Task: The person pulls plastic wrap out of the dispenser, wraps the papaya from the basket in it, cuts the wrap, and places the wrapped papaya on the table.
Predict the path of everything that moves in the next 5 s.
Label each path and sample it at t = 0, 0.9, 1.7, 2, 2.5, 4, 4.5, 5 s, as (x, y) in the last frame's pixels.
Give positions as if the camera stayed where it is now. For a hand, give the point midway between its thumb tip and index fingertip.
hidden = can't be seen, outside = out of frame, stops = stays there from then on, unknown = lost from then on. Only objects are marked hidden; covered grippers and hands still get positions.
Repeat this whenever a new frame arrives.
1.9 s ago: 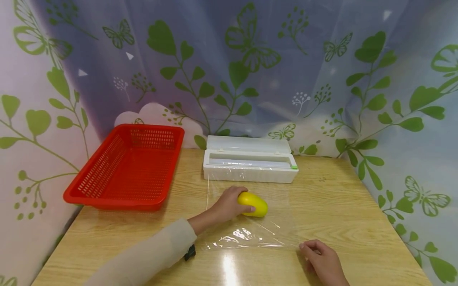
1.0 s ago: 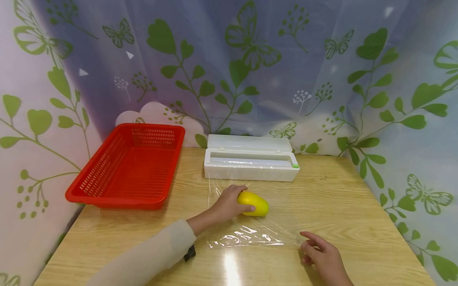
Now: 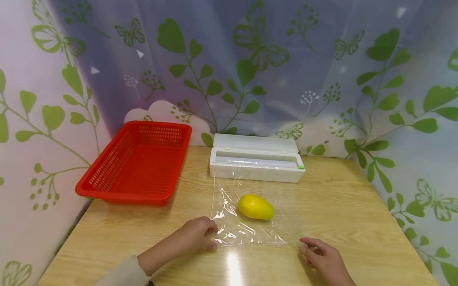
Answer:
yellow papaya: (255, 207) (255, 207) (255, 207) (255, 207) (255, 203) (256, 197) (255, 194) (255, 193)
clear plastic wrap sheet: (256, 213) (256, 213) (256, 209) (256, 206) (256, 199) (256, 194) stops
left hand: (218, 237) (210, 239) (210, 225) (210, 217) (214, 199) (218, 179) (219, 176) (218, 174)
right hand: (297, 238) (299, 238) (300, 232) (300, 224) (299, 207) (294, 184) (291, 181) (288, 180)

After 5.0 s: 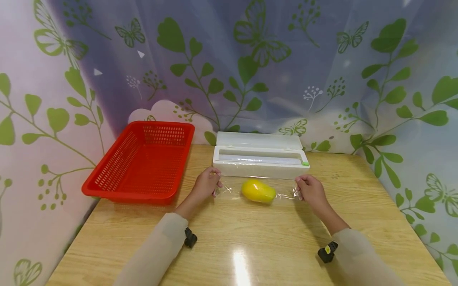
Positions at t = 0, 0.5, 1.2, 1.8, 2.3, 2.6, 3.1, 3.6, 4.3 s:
left hand: (221, 173) (221, 176) (222, 177) (223, 177) (224, 179) (223, 178) (223, 179) (222, 178) (245, 181)
right hand: (293, 178) (291, 182) (290, 182) (291, 181) (295, 178) (291, 182) (291, 182) (294, 181) (271, 186)

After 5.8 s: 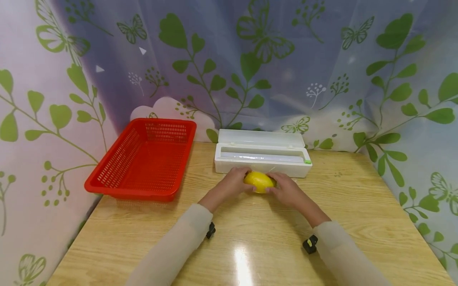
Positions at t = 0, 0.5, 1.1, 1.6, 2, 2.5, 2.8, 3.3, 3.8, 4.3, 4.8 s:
left hand: (254, 178) (254, 176) (252, 174) (253, 173) (253, 173) (254, 172) (254, 173) (262, 168) (283, 161) (298, 160) (305, 161)
right hand: (264, 179) (265, 175) (265, 176) (265, 176) (266, 176) (265, 176) (265, 177) (279, 169) (300, 158) stops

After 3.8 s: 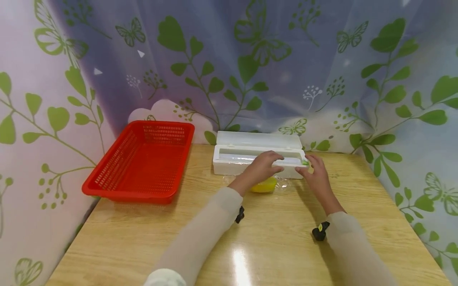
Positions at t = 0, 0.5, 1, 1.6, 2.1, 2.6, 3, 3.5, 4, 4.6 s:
left hand: (281, 163) (296, 162) (302, 162) (304, 162) (301, 162) (282, 162) (250, 158) (222, 157) (217, 158) (216, 159)

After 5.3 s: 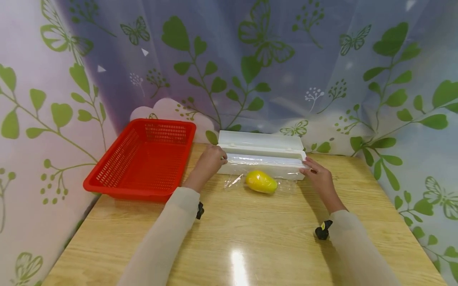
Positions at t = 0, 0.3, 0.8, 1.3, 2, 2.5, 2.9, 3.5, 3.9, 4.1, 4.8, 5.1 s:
clear plastic wrap sheet: (260, 179) (261, 179) (261, 179) (261, 178) (262, 182) (261, 185) (263, 187) (262, 188) (260, 184) stops
left hand: (227, 160) (226, 160) (228, 161) (229, 161) (229, 165) (229, 173) (229, 178) stops
right hand: (298, 163) (298, 164) (298, 167) (297, 168) (300, 172) (298, 182) (298, 185) (293, 187) (286, 179) (283, 183) (280, 187) (280, 188)

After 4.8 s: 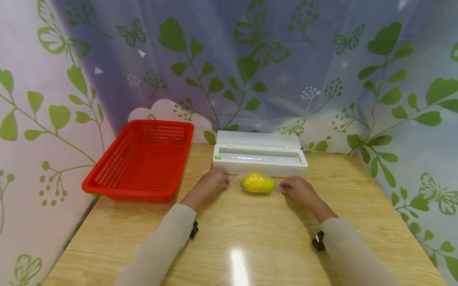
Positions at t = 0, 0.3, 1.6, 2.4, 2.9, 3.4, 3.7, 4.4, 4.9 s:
yellow papaya: (258, 183) (258, 182) (258, 179) (258, 184) (258, 189) (256, 194) stops
clear plastic wrap sheet: (258, 183) (258, 182) (258, 179) (259, 184) (260, 190) (258, 197) (258, 200) stops
left hand: (229, 184) (229, 181) (232, 176) (245, 178) (246, 179) (249, 181) (251, 182) (255, 183) (255, 184)
right hand: (278, 186) (278, 186) (272, 174) (261, 173) (261, 177) (263, 184) (264, 189) (263, 193) (261, 209)

